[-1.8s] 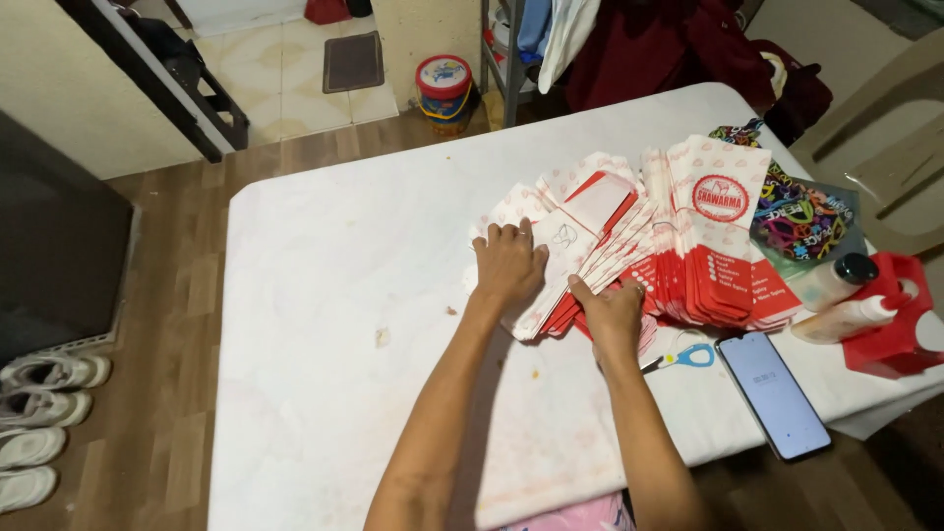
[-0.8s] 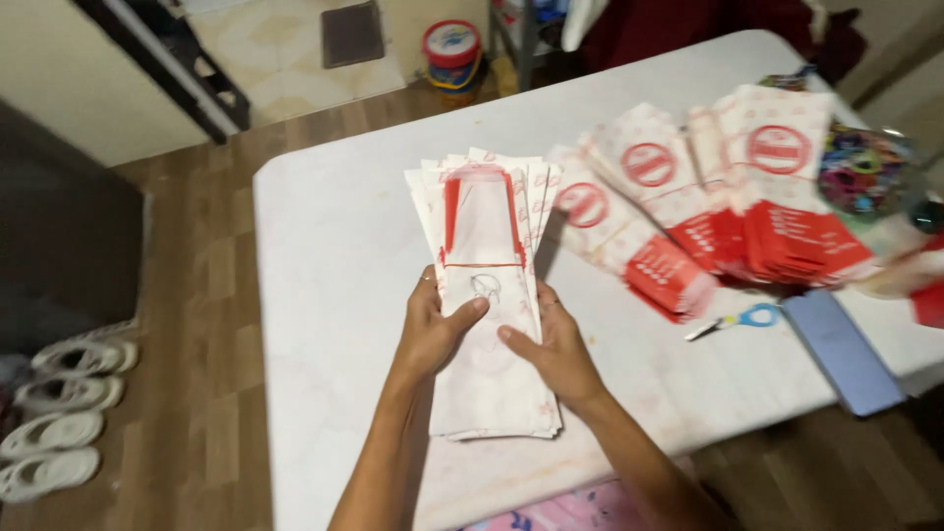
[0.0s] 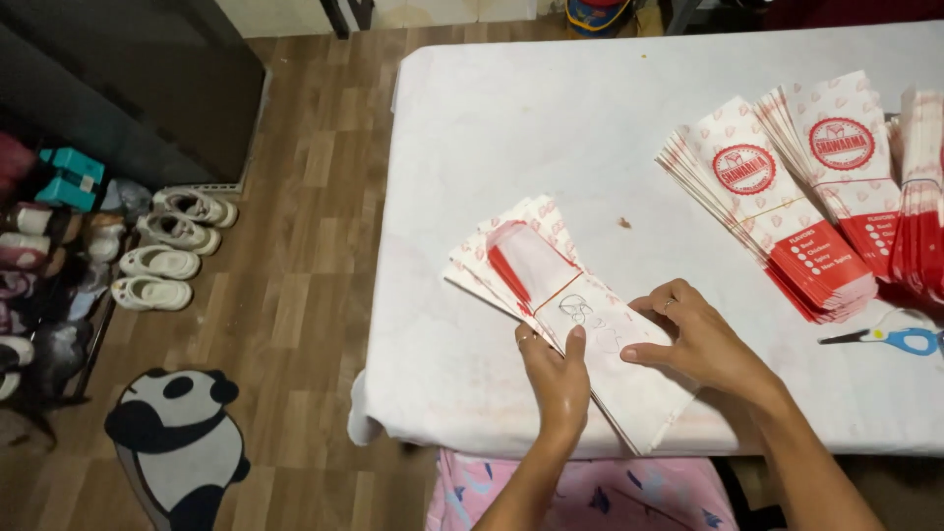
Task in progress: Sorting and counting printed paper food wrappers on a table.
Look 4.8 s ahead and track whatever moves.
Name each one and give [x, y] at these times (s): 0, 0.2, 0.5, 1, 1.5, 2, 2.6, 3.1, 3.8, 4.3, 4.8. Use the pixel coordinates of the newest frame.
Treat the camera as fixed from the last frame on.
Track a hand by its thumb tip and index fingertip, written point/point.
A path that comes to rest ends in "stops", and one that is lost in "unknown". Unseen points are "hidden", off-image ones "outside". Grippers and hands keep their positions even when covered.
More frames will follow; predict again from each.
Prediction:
white paper sleeve with handwriting: [590, 327] [588, 331] [580, 335] [583, 340] [657, 319] [669, 342] [648, 341] [818, 275] [747, 302] stops
red rubber band: [558, 292] [556, 293] [548, 301] [545, 300] [559, 337] [641, 409] [639, 405] [620, 406] [581, 405] [710, 384] [823, 365]
thick stack of shawarma wrappers: [572, 313] [570, 314] [565, 321] [575, 325] [645, 302] [639, 333] [604, 338] [607, 353] [568, 344] [524, 329] [523, 340]
left hand: [577, 327]/[548, 313] [578, 337]/[543, 321] [507, 328]/[506, 318] [515, 342]/[538, 282] [568, 360]/[544, 312] [639, 408]/[628, 367] [638, 392]/[649, 368] [610, 389]/[627, 376] [562, 363]/[572, 348] [525, 353]/[582, 341] [546, 399]/[572, 364]
right hand: [627, 353]/[642, 322] [624, 354]/[639, 325] [638, 355]/[648, 336] [659, 392]/[686, 348] [761, 404]/[756, 346] [665, 358]/[692, 313] [647, 364]/[664, 375] [792, 310]/[809, 329] [605, 419]/[605, 415] [608, 499]/[612, 503] [824, 367]/[828, 357]

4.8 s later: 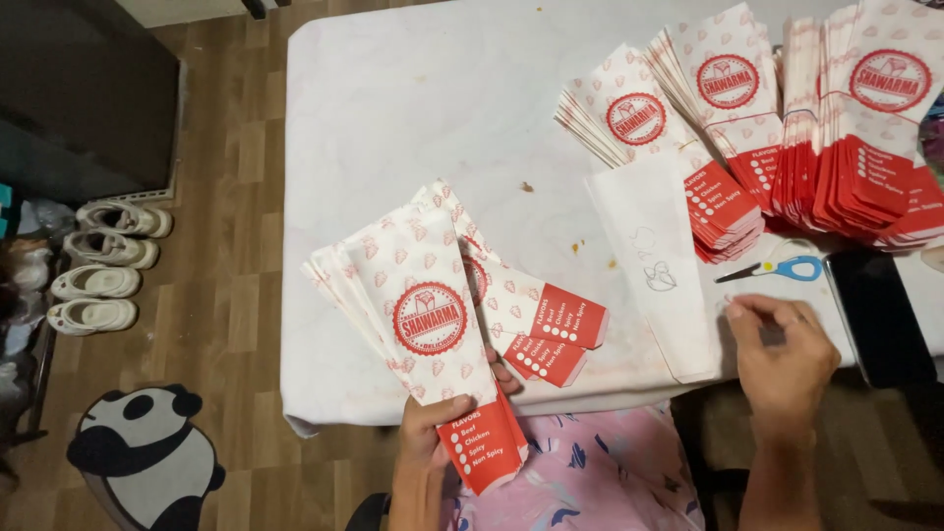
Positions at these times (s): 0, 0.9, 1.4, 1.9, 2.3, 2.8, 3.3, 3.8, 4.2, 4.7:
white paper sleeve with handwriting: [656, 258] [716, 232] [705, 179] [687, 166] stops
thick stack of shawarma wrappers: [435, 342] [454, 342] [456, 341] [532, 352] [549, 337] [558, 339] [569, 340] [564, 345] [560, 349] [377, 388]
left hand: [466, 402]/[493, 355] [477, 407]/[508, 362] [480, 407]/[511, 360] [536, 411]/[542, 357] [518, 371]/[529, 350] [531, 378]/[522, 343] [504, 359]/[529, 351] [488, 357]/[523, 346] [496, 360]/[506, 353] [391, 403]/[364, 384]
right hand: [734, 308]/[737, 299] [687, 280]/[715, 289] [671, 244]/[690, 237] [539, 344]/[541, 315] [563, 323]/[559, 296] [576, 326]/[588, 303] [599, 321]/[612, 300] [595, 325]/[612, 290] [580, 336]/[600, 297] [493, 332]/[499, 284]

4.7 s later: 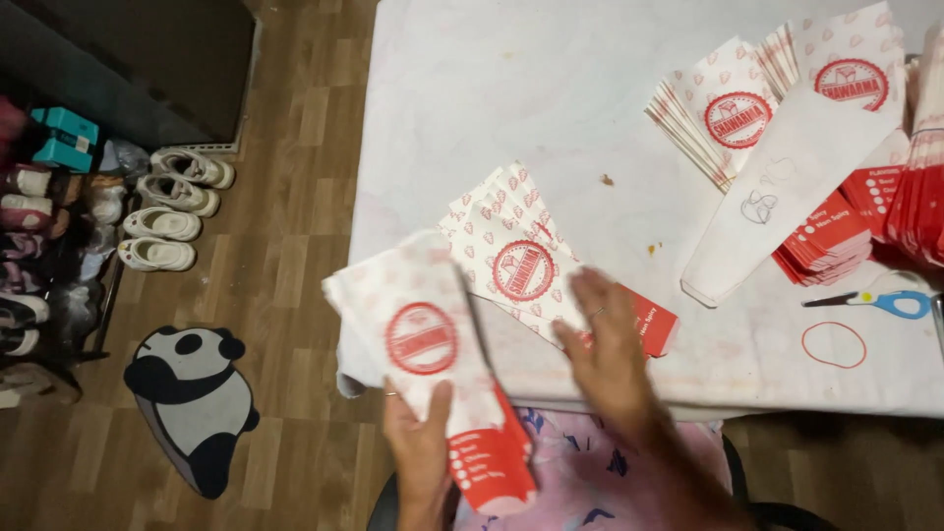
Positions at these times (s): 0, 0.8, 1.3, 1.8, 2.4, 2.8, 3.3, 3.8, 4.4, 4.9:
thick stack of shawarma wrappers: [431, 366] [391, 329] [494, 265] [490, 267] [490, 267] [490, 267] [490, 267] [490, 267] [490, 267] [498, 259]
thin stack of shawarma wrappers: [538, 280] [534, 291] [689, 279] [668, 287] [684, 287] [687, 289] [689, 294] [690, 280] [689, 268] [689, 268]
shawarma wrapper: hidden hidden hidden hidden hidden hidden [610, 245] [534, 248] [444, 275] [417, 252]
left hand: [447, 383]/[420, 360] [401, 345]/[367, 319] [491, 267]/[454, 213] [604, 292]/[599, 293] [632, 321]/[638, 305] [626, 283]/[606, 264] [617, 285]/[624, 286] [512, 271]/[495, 257] [412, 251]/[432, 265] [406, 244]/[433, 260]
right hand: [559, 328]/[571, 280] [560, 331]/[588, 300] [689, 314]/[725, 283] [681, 311]/[694, 285] [680, 315]/[706, 294] [698, 318]/[716, 304] [692, 337]/[703, 309] [689, 322]/[728, 287] [540, 308]/[554, 271] [479, 268]/[511, 242]

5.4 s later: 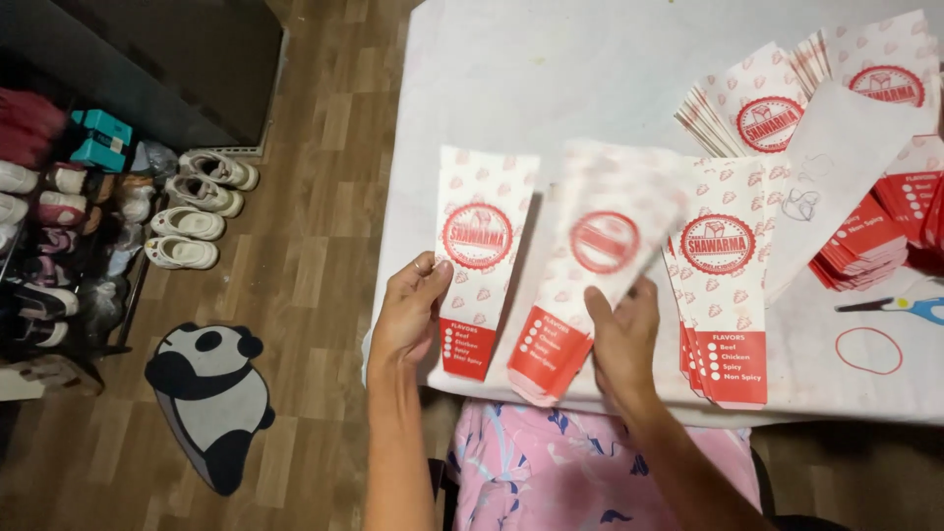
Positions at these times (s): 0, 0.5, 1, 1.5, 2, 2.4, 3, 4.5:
thick stack of shawarma wrappers: [590, 273] [634, 281] stops
shawarma wrapper: [476, 265] [573, 330] [596, 334] [596, 320] [592, 323] [602, 334] [726, 371] [665, 362]
left hand: [449, 264]/[457, 258] [540, 325]/[560, 289] [590, 385]/[572, 347] [561, 346]/[559, 350] [551, 328]/[547, 326] [558, 335]/[552, 332] [532, 287]/[530, 283] [577, 327]/[572, 327]
right hand: [580, 290]/[610, 269] [717, 305]/[665, 289] [684, 320]/[697, 298] [735, 315]/[706, 298] [713, 320]/[704, 293] [693, 317]/[713, 276] [891, 378]/[902, 364] [781, 388]/[778, 372]

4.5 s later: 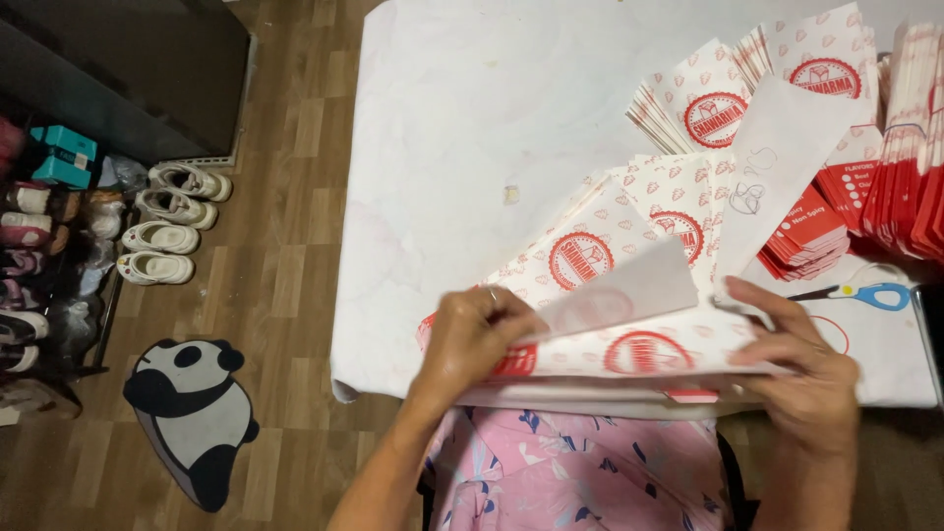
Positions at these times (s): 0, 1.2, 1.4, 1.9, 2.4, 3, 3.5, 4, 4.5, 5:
shawarma wrapper: [627, 354] [620, 370] [620, 370] [640, 362] [657, 366] [584, 293] [548, 276] stops
shawarma wrapper: hidden hidden hidden hidden hidden hidden hidden [694, 264] [727, 277] [814, 297]
left hand: [539, 323]/[535, 323] [586, 376]/[563, 372] [587, 375]/[557, 372] [530, 285]/[528, 287] [524, 285]/[520, 291] [500, 300]/[508, 274] [553, 338]/[529, 238] [553, 321]/[518, 240] [553, 324]/[520, 246] [628, 324]/[616, 298]
right hand: [740, 374]/[738, 358] [698, 351]/[728, 313] [703, 346]/[752, 296] [753, 399]/[755, 387] [764, 344]/[768, 335] [653, 258]/[647, 249] [689, 318]/[746, 291] [704, 316]/[715, 306] [751, 323]/[779, 306] [814, 359]/[829, 349]

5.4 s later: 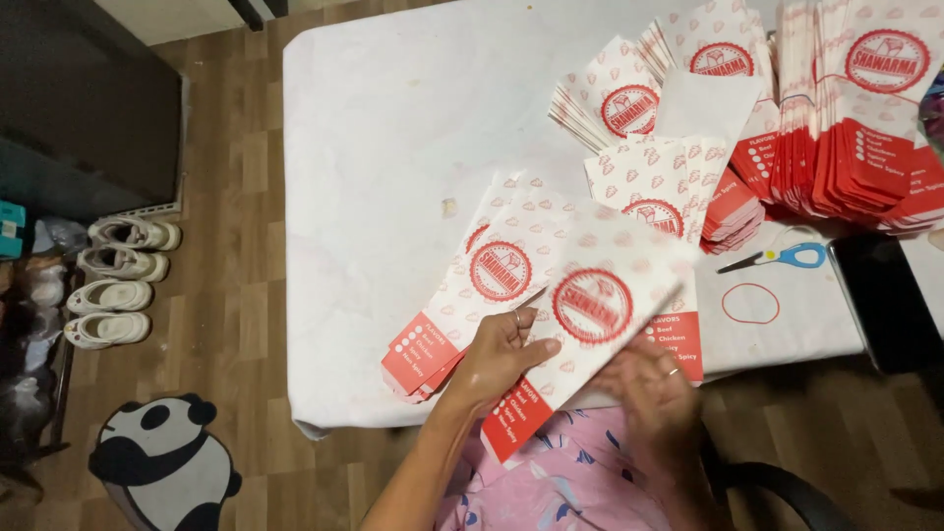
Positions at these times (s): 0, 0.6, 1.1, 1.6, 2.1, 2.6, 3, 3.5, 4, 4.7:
shawarma wrapper: [580, 327] [585, 322] [592, 335] [582, 336] [567, 352] [575, 307] [470, 282] stops
shawarma wrapper: hidden hidden hidden hidden hidden hidden [643, 259] [674, 263] [549, 288] [617, 304]
left hand: [562, 347]/[568, 326] [565, 365]/[556, 350] [554, 370]/[532, 378] [548, 376]/[535, 378] [461, 298]/[458, 297] [478, 295]/[464, 327] [374, 290]/[385, 292] [477, 301]/[480, 302] [597, 328]/[581, 318] [600, 357]/[571, 363]
right hand: [623, 367]/[628, 350] [640, 328]/[662, 313] [734, 314]/[701, 280] [590, 371]/[592, 362] [610, 398]/[601, 398] [607, 288]/[614, 286] [499, 297]/[502, 301] [686, 302]/[714, 293] [584, 369]/[588, 346] [607, 342]/[643, 297]

